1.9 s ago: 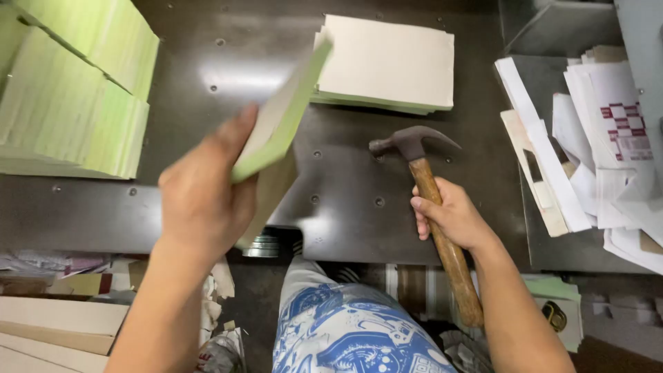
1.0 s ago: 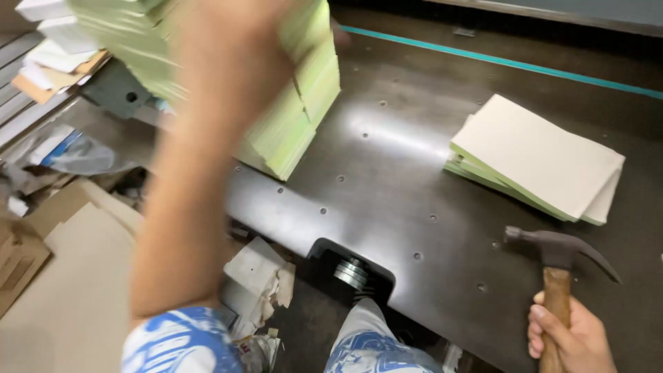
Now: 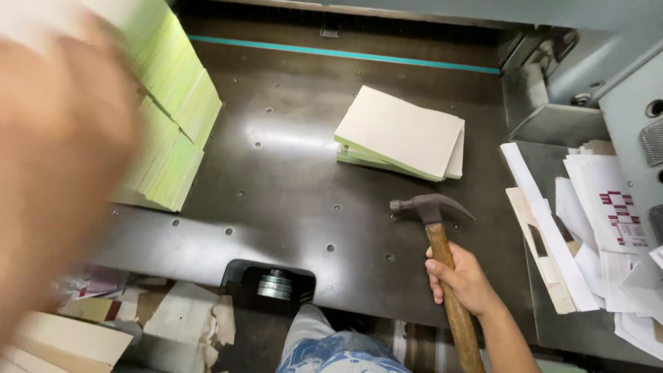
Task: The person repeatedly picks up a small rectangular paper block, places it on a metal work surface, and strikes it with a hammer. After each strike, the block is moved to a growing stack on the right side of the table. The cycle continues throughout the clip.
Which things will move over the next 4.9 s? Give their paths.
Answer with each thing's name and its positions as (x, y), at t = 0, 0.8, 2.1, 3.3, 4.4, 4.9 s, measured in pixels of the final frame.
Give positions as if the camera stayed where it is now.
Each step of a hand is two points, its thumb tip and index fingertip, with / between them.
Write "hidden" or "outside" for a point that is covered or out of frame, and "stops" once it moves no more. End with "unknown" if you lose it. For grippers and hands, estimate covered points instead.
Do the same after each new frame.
claw hammer with wooden handle: (443, 263) (451, 281) (459, 303) (465, 336) (506, 292) (491, 278)
cream paper block with green edges: (67, 21) (353, 251) (354, 249) (353, 245) (402, 129) (395, 136)
left hand: (158, 145)/(146, 87) (397, 269)/(392, 233) (394, 262)/(388, 229) (390, 287)/(382, 237) (380, 157)/(374, 117) unknown
right hand: (429, 266)/(428, 260) (436, 271)/(448, 255) (440, 298)/(452, 297) (443, 325)/(455, 318) (493, 306)/(495, 278) (488, 292)/(480, 262)

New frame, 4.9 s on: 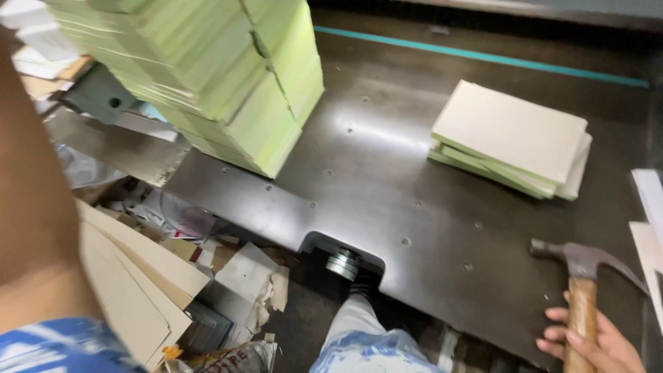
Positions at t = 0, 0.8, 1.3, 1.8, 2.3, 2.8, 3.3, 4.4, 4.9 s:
claw hammer with wooden handle: (581, 318) (573, 341) (571, 332) (545, 327) (550, 365) outside outside hidden hidden
cream paper block with green edges: hidden (415, 222) (452, 256) (452, 254) (448, 250) (446, 251) (447, 250) (512, 136) (512, 149)
right hand: (575, 332)/(571, 297) (567, 340)/(561, 305) (559, 324)/(561, 310) (534, 315)/(548, 325) (531, 355)/(545, 371) (540, 368)/outside outside unknown

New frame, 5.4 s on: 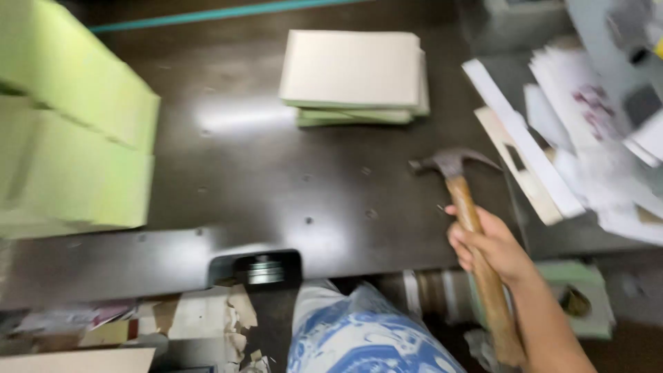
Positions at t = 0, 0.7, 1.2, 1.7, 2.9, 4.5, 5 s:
claw hammer with wooden handle: (472, 228) (487, 224) (451, 229) (453, 254) (447, 273) (483, 245) (475, 185)
cream paper block with green edges: (85, 130) (358, 197) (353, 202) (349, 204) (346, 202) (345, 84) (336, 118)
left hand: (67, 182)/(55, 154) (398, 225)/(394, 189) (397, 223)/(386, 189) (390, 217)/(378, 185) (384, 213)/(374, 182) (396, 156)/(384, 95) outside
right hand: (458, 233)/(450, 211) (472, 240)/(469, 230) (442, 233)/(447, 241) (438, 260)/(447, 277) (448, 282)/(448, 286) (472, 264)/(468, 259) (431, 164)/(442, 164)

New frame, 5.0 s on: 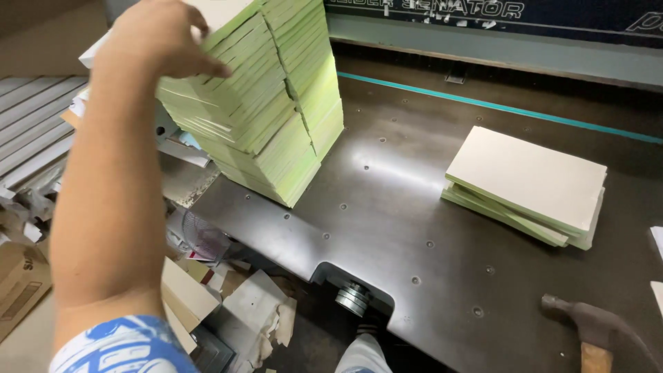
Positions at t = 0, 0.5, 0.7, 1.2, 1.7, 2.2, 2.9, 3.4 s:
claw hammer with wooden handle: (596, 354) (558, 366) outside outside (550, 371) outside outside outside
cream paper block with green edges: (197, 23) (274, 61) (375, 227) (446, 288) (446, 298) (446, 302) (442, 296) (443, 295)
left hand: (230, 74)/(202, 30) (254, 118)/(252, 112) (393, 281)/(406, 272) (484, 328)/(488, 301) (488, 328)/(488, 286) (489, 328)/(487, 286) stops
right hand: (547, 303)/(558, 310) (545, 372)/(539, 370) outside outside (533, 362)/outside outside outside outside

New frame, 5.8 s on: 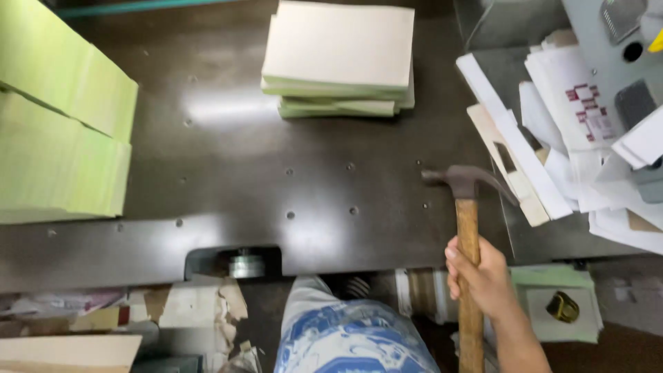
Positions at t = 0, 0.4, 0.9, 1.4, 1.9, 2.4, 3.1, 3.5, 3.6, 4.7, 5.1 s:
claw hammer with wooden handle: (468, 249) (459, 246) (437, 231) (429, 241) (439, 258) (432, 268) (434, 278) (446, 282) (449, 276) (486, 229) (491, 187)
cream paper block with green edges: hidden (323, 205) (329, 208) (327, 206) (329, 202) (328, 205) (331, 191) (333, 195) (335, 191) (359, 38) (356, 19)
left hand: (111, 187)/(118, 160) (395, 244)/(383, 212) (378, 227)/(365, 188) (377, 226)/(364, 187) (378, 225)/(365, 185) (378, 222)/(365, 184) (378, 205)/(366, 169) (378, 205)/(363, 171) (381, 207)/(365, 173) (401, 118)/(375, 58) outside
right hand: (450, 250)/(451, 248) (444, 247)/(445, 245) (426, 236)/(436, 253) (419, 240)/(429, 257) (428, 268)/(432, 276) (423, 272)/(429, 282) (428, 282)/(434, 290) (434, 285)/(439, 297) (435, 277)/(440, 287) (481, 234)/(472, 237) unknown

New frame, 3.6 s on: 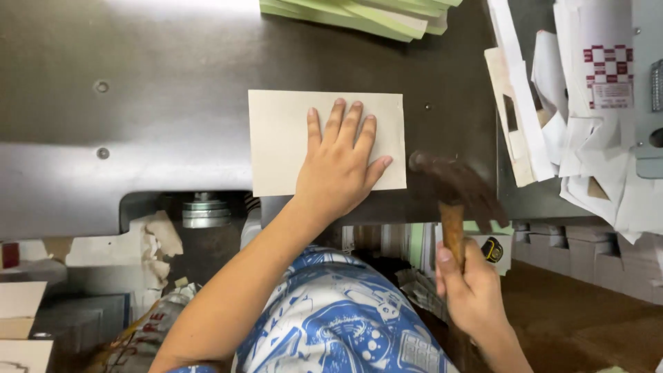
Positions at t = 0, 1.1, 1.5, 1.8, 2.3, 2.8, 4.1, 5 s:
claw hammer with wooden handle: (454, 247) (488, 186) (486, 131) (485, 112) (482, 211) (476, 203) (489, 263) (473, 246)
cream paper block with green edges: (327, 142) outside outside stops
cream paper block with green edges: hidden hidden hidden hidden (114, 175) (331, 180) (337, 157) (340, 147)
left hand: (385, 163)/(367, 116) (465, 44)/outside unknown
right hand: (440, 249)/(439, 256) (483, 193)/(468, 194) unknown

